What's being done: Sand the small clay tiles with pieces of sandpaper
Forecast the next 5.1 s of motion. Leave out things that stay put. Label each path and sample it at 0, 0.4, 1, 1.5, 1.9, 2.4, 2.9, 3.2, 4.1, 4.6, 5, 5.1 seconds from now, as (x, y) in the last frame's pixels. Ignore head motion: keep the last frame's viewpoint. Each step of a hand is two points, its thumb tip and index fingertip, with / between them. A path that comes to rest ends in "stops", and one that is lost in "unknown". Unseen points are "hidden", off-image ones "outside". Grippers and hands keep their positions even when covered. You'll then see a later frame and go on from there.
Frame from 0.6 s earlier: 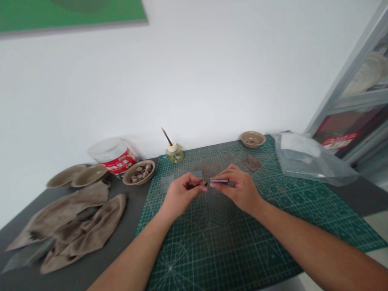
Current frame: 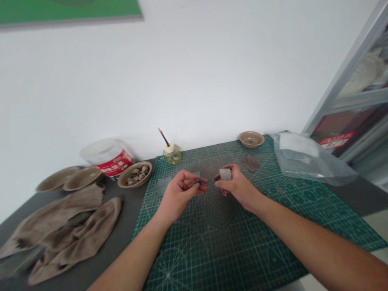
light grey square of sandpaper: (225, 175) (222, 177) (218, 177) (210, 192) (209, 198) (210, 194) (212, 194) (216, 187) (214, 195) (220, 184) (213, 200) (213, 199)
small dark clay tile: (200, 181) (202, 184) (203, 185) (197, 188) (198, 187) (199, 186) (201, 185) (201, 185) (202, 187) (202, 182) hidden hidden
left hand: (202, 185)/(197, 181) (205, 189)/(201, 183) (206, 190)/(204, 186) (205, 193)/(200, 193) (204, 190)/(200, 193) (203, 189)/(200, 190) (202, 189)/(199, 191) (204, 191)/(199, 190) (204, 193)/(197, 197) (205, 189)/(201, 181) (205, 191)/(201, 195) (205, 192)/(202, 196)
right hand: (216, 183)/(222, 169) (214, 186)/(212, 169) (213, 186)/(212, 182) (213, 196)/(198, 185) (218, 198)/(198, 181) (218, 196)/(202, 179) (220, 199)/(201, 179) (219, 191)/(205, 174) (216, 197)/(202, 179) (220, 186)/(209, 171) (213, 198)/(199, 181) (214, 199)/(200, 181)

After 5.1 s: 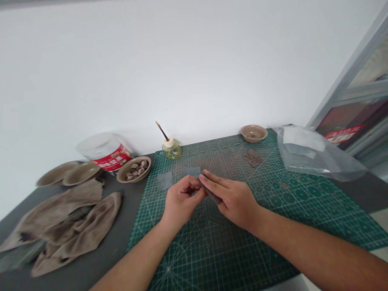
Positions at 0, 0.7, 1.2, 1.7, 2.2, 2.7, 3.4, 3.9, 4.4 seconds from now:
light grey square of sandpaper: (213, 196) (212, 196) (212, 197) (212, 191) (213, 192) (221, 177) (212, 211) stops
small dark clay tile: hidden hidden hidden (201, 184) (200, 182) (200, 180) (202, 178) (206, 187) (206, 193)
left hand: (205, 188)/(202, 192) (206, 190)/(200, 193) (204, 189)/(199, 191) (205, 188)/(199, 192) (205, 186)/(202, 187) (204, 184)/(200, 184) (205, 185)/(201, 180) (206, 193)/(202, 191) (208, 202)/(203, 194)
right hand: (214, 194)/(200, 176) (214, 194)/(200, 176) (213, 193)/(200, 175) (214, 191)/(202, 174) (214, 191)/(202, 174) (218, 181)/(210, 170) (211, 189)/(209, 174) (210, 193)/(204, 181) (211, 206)/(206, 188)

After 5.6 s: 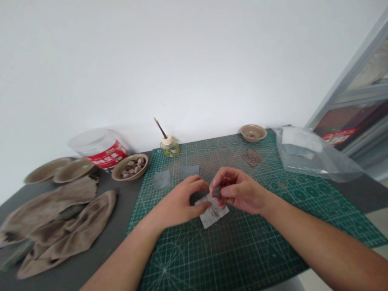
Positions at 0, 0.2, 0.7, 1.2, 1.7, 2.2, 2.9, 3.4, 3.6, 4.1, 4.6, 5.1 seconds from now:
light grey square of sandpaper: (213, 212) (213, 209) (209, 200) (201, 199) stops
small dark clay tile: (216, 192) (220, 190) (211, 186) (211, 191) (208, 194) (209, 190) (210, 197) (214, 186) (210, 192) (208, 190) (210, 189) (211, 188)
left hand: (209, 204)/(212, 196) (211, 221)/(218, 200) (206, 206)/(211, 194) (206, 208)/(207, 191) stops
right hand: (221, 193)/(216, 185) (224, 189)/(220, 184) (214, 194)/(216, 187) (212, 197)/(210, 195) (211, 200)/(213, 201) (210, 199)/(213, 201) (210, 201)/(213, 202) (215, 193)/(216, 193) (211, 198)/(210, 196) (209, 199)/(211, 200) (208, 201)/(211, 202) (209, 193)/(212, 193)

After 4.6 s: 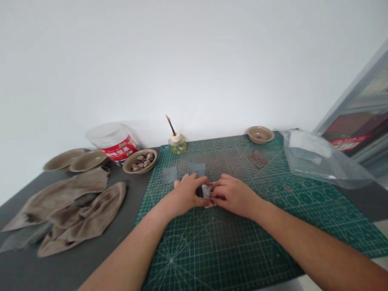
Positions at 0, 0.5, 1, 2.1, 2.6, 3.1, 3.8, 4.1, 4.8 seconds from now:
small dark clay tile: (216, 187) (217, 186) (219, 189) (215, 195) (214, 189) (221, 189) (215, 189) (218, 187) (214, 183)
right hand: (214, 198)/(217, 199) (215, 190)/(217, 191) (216, 195)/(219, 197) (216, 200)/(218, 200) (216, 198)/(219, 199) (220, 196)/(221, 196) (218, 196)/(219, 197) (218, 195)/(220, 196) (217, 188)/(215, 181)

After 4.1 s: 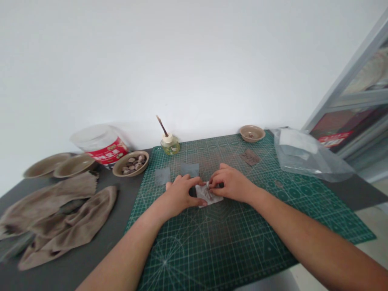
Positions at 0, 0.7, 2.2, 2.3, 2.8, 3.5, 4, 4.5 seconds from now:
light grey square of sandpaper: (208, 194) (208, 194) (209, 194) (209, 195) (211, 194) (211, 184) (214, 181) (218, 174)
small dark clay tile: (212, 187) (207, 184) (195, 175) (194, 175) (196, 176) (195, 176) (197, 175) (202, 176)
left hand: (205, 205)/(205, 187) (205, 204)/(204, 188) (196, 177)/(194, 176) (194, 175)/(191, 174) (196, 177)/(192, 176) (195, 176)/(192, 176) (197, 178)/(194, 174) (202, 182)/(201, 177)
right hand: (212, 195)/(213, 196) (210, 188)/(208, 181) (209, 196)/(206, 183) (211, 207)/(205, 186) (214, 208)/(207, 181) (215, 187)/(210, 181) (214, 187)/(211, 184) (216, 179)/(220, 178)

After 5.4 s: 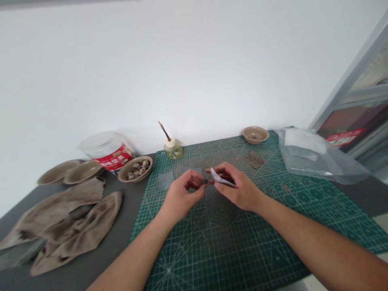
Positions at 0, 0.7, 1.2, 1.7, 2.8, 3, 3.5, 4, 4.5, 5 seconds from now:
light grey square of sandpaper: (221, 179) (219, 177) (220, 179) (220, 179) (221, 184) (222, 183) (224, 174) (220, 186) (222, 185) (219, 187)
right hand: (216, 186)/(212, 175) (214, 186)/(213, 183) (213, 189)/(214, 186) (216, 190)/(212, 187) (216, 188)/(208, 183) (216, 189)/(208, 183) (221, 179)/(216, 176) (217, 187)/(208, 182) stops

